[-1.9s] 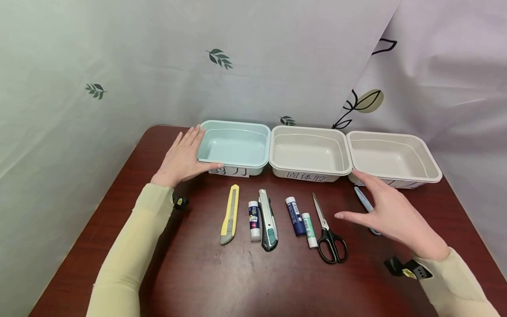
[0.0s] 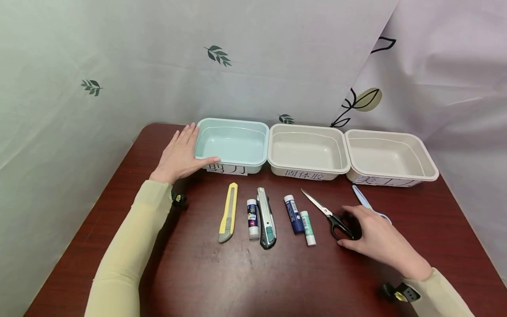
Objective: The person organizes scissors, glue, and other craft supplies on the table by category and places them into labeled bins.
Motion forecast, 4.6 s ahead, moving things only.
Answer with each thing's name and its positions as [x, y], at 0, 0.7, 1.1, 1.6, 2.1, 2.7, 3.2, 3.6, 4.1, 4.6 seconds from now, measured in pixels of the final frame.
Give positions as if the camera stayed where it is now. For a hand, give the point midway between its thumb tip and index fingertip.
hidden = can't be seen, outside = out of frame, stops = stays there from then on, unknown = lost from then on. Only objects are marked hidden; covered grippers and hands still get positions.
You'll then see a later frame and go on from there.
black-handled scissors: [332, 217] [332, 214] [332, 214] [332, 212] [326, 203] [313, 180] [300, 160] [288, 143] [264, 126] [252, 123]
right hand: [340, 227] [341, 223] [342, 222] [341, 221] [336, 211] [324, 188] [311, 167] [298, 151] [274, 133] [260, 129]

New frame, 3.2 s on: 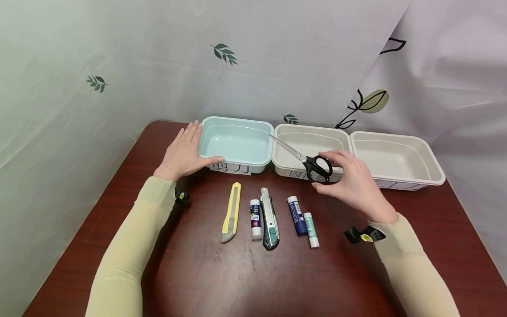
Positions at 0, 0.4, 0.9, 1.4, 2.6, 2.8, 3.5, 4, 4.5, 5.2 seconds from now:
black-handled scissors: [305, 161] [293, 144] [270, 126] [257, 123] [242, 152] stops
right hand: [316, 169] [303, 152] [279, 134] [265, 129] [244, 136] [244, 129] [258, 120] [285, 119] [320, 131] [348, 156]

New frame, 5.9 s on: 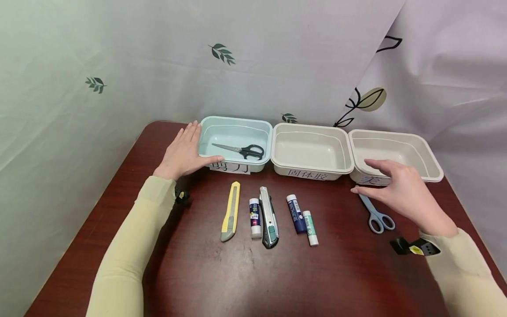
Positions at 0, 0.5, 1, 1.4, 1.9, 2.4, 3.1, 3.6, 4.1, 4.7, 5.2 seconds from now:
light blue scissors: [374, 211] [374, 211] [374, 211] [374, 211] [374, 211] [374, 211] [375, 209] [372, 209] [369, 205] [360, 201] [349, 197]
right hand: [359, 176] [364, 188] [375, 201] [378, 211] [374, 218] [375, 221] [378, 220] [377, 218] [374, 215] [365, 211] [353, 206]

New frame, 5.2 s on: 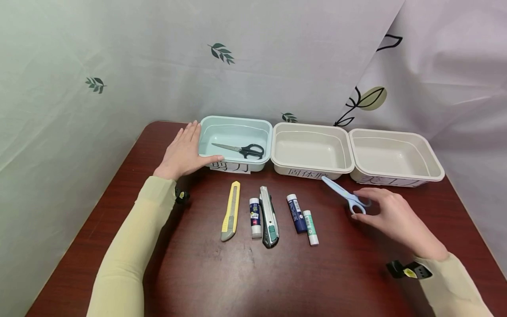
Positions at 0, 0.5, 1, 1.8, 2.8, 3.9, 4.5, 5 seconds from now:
light blue scissors: [349, 196] [339, 193] [326, 190] [306, 183] [284, 164] [265, 138] [248, 122] [241, 135]
right hand: [353, 206] [345, 202] [332, 199] [312, 192] [289, 172] [267, 145] [251, 130] [241, 138]

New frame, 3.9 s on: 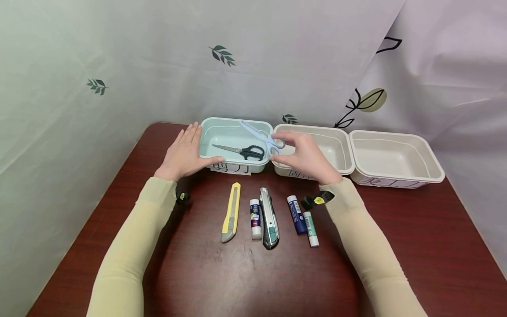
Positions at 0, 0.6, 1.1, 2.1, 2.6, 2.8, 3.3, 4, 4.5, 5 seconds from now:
light blue scissors: [265, 139] [248, 124] [241, 137] [242, 144] stops
right hand: [268, 146] [251, 131] [242, 139] [240, 139] [237, 136] [238, 137] [241, 136] [252, 133] [262, 134] [272, 139]

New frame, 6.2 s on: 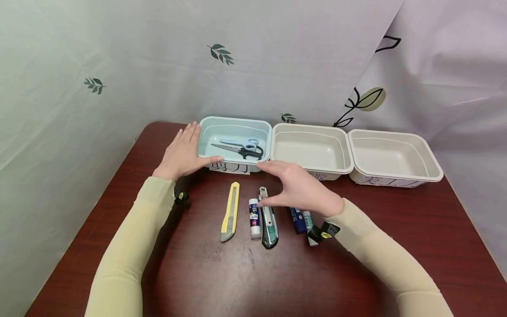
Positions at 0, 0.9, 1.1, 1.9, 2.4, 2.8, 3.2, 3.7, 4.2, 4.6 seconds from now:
navy glue stick with white ends: [254, 218] [254, 218] [254, 218] [255, 219] [255, 220] [254, 218] [254, 215] [258, 204] [266, 190] [273, 185]
right hand: [253, 185] [245, 217] [245, 220] [245, 222] [245, 221] [244, 220] [245, 216] [251, 205] [259, 191] [267, 185]

